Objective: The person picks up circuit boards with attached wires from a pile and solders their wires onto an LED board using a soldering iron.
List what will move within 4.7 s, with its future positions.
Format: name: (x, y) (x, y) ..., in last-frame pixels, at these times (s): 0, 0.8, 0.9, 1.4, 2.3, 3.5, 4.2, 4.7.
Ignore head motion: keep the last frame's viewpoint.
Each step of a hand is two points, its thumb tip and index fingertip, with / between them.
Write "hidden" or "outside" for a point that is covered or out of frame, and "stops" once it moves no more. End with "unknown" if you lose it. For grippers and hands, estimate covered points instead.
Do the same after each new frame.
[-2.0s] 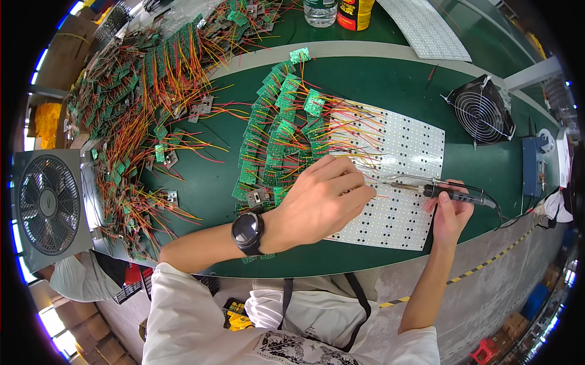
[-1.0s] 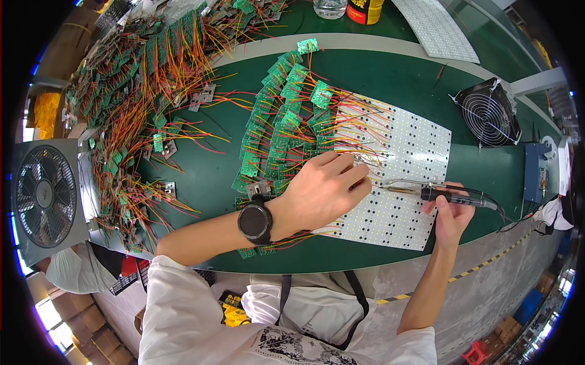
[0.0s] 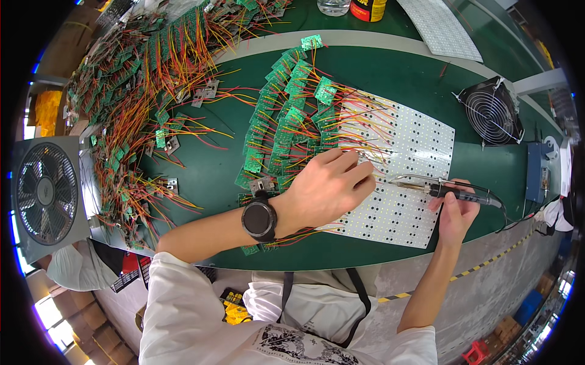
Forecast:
soldering iron: (448, 192) (441, 179) (439, 179) (442, 179) (443, 179) (459, 190) (443, 200) (442, 200)
green circuit board with wires: (162, 116) (162, 116) (163, 118) (170, 128) (132, 103) hidden hidden hidden
left hand: (355, 193)/(365, 180) (201, 140)/(198, 138) (165, 119)/(160, 121) (183, 131)/(173, 125) (133, 79)/(138, 85) (365, 199)/(363, 194) (363, 191)/(365, 184) (363, 192)/(366, 185)
right hand: (447, 194)/(449, 181) (447, 183)/(447, 172) (447, 181)/(447, 171) (448, 181)/(446, 171) (447, 178)/(444, 171) (459, 194)/(464, 182) (440, 203)/(447, 190) (440, 203)/(446, 190)

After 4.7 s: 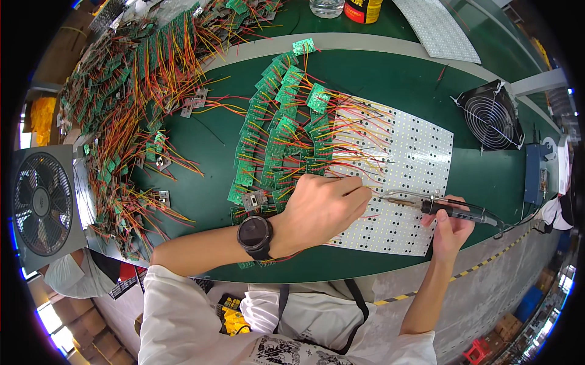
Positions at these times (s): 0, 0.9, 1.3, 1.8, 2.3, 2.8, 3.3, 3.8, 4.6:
left hand: (359, 203)/(363, 196) (360, 205)/(364, 196) (358, 202)/(359, 196) (361, 202)/(360, 196) (374, 206)/(371, 194) (362, 219)/(358, 203) (359, 217)/(370, 205) (355, 212)/(366, 198) (354, 212)/(365, 198)

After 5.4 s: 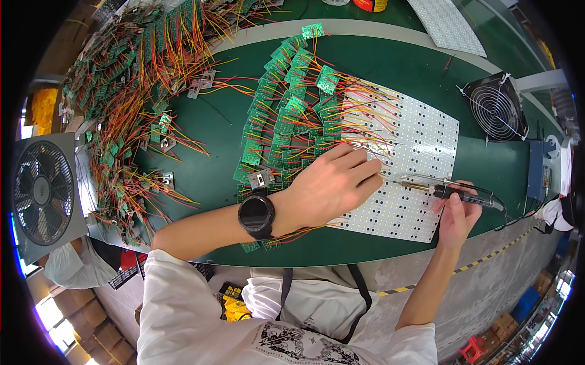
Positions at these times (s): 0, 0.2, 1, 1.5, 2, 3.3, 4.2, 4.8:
soldering iron: (452, 193) (452, 189) (444, 179) (444, 179) (448, 180) (451, 190) (451, 199) (442, 203)
green circuit board with wires: hidden hidden (162, 126) (157, 134) (197, 156) (315, 172) hidden hidden
left hand: (362, 194)/(372, 180) (363, 191)/(373, 178) (160, 121)/(151, 120) (162, 134)/(154, 126) (188, 150)/(195, 144) (356, 218)/(362, 210) (359, 201)/(365, 191) (360, 197)/(367, 189)
right hand: (453, 196)/(454, 182) (454, 191)/(454, 178) (451, 180)/(449, 171) (451, 178)/(448, 170) (453, 181)/(451, 173) (453, 191)/(454, 179) (451, 201)/(457, 192) (439, 206)/(446, 194)

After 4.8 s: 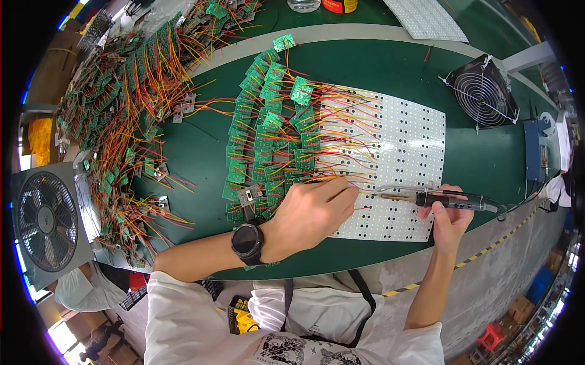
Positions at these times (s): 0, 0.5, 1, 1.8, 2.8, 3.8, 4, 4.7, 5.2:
soldering iron: (436, 200) (435, 200) (442, 199) (446, 194) (436, 202) (435, 200) (440, 201) (440, 192) (438, 184)
left hand: (349, 203)/(354, 195) (349, 204)/(353, 194) (349, 204)/(353, 195) (352, 222)/(356, 209) (340, 215)/(353, 199) (339, 216)/(353, 200) (339, 217)/(354, 199) (340, 215)/(350, 197) (146, 173)/(139, 168)
right hand: (433, 204)/(439, 190) (433, 204)/(440, 190) (440, 202)/(447, 187) (447, 196)/(448, 184) (434, 206)/(442, 191) (433, 206)/(439, 189) (439, 204)/(444, 187) (442, 195)/(444, 181) (445, 184)/(443, 174)

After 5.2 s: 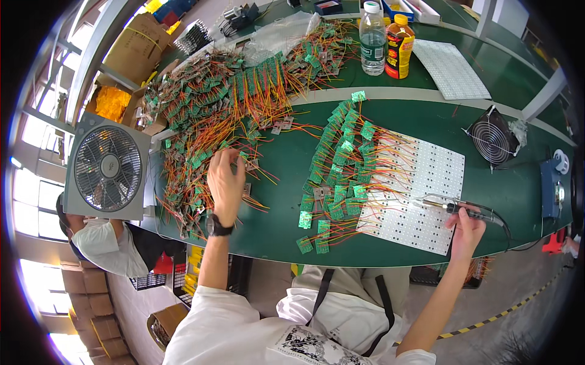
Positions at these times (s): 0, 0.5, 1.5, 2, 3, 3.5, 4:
soldering iron: (457, 209) (458, 206) (460, 209) (462, 213) (455, 228) stops
green circuit board with wires: (234, 159) (227, 162) (371, 267) (371, 249) hidden hidden hidden
left hand: (240, 160)/(236, 154) (236, 161)/(234, 153) (372, 245)/(377, 245) (387, 240)/(396, 236) (383, 221)/(389, 213) (383, 220)/(389, 212) unknown
right hand: (462, 208)/(461, 202) (462, 206)/(461, 201) (464, 209)/(463, 202) (463, 213)/(464, 204) (454, 231)/(459, 223) stops

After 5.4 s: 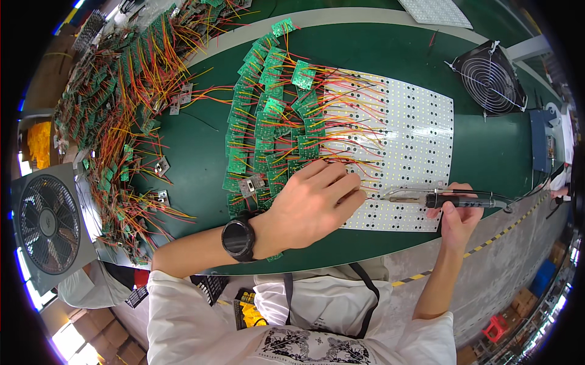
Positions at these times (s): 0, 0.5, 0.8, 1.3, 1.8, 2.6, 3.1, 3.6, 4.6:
soldering iron: (446, 200) (444, 201) (443, 202) (443, 200) (449, 199) (445, 183) (447, 180) (446, 180) (448, 185)
green circuit board with wires: (162, 197) (162, 197) (162, 197) (162, 197) (162, 197) (162, 197) (155, 199) (156, 208) hidden
left hand: (346, 209)/(356, 196) (349, 204)/(357, 192) (349, 205)/(357, 193) (348, 208)/(357, 193) (347, 207)/(357, 192) (200, 218)/(193, 206) (169, 188)/(147, 203) (148, 211)/(147, 198) (339, 230)/(346, 218)
right hand: (445, 204)/(451, 190) (442, 207)/(449, 192) (441, 207)/(450, 191) (441, 205)/(450, 191) (451, 205)/(453, 188) (449, 186)/(449, 172) (451, 181)/(449, 170) (450, 182)/(448, 170) (448, 187)/(452, 173)

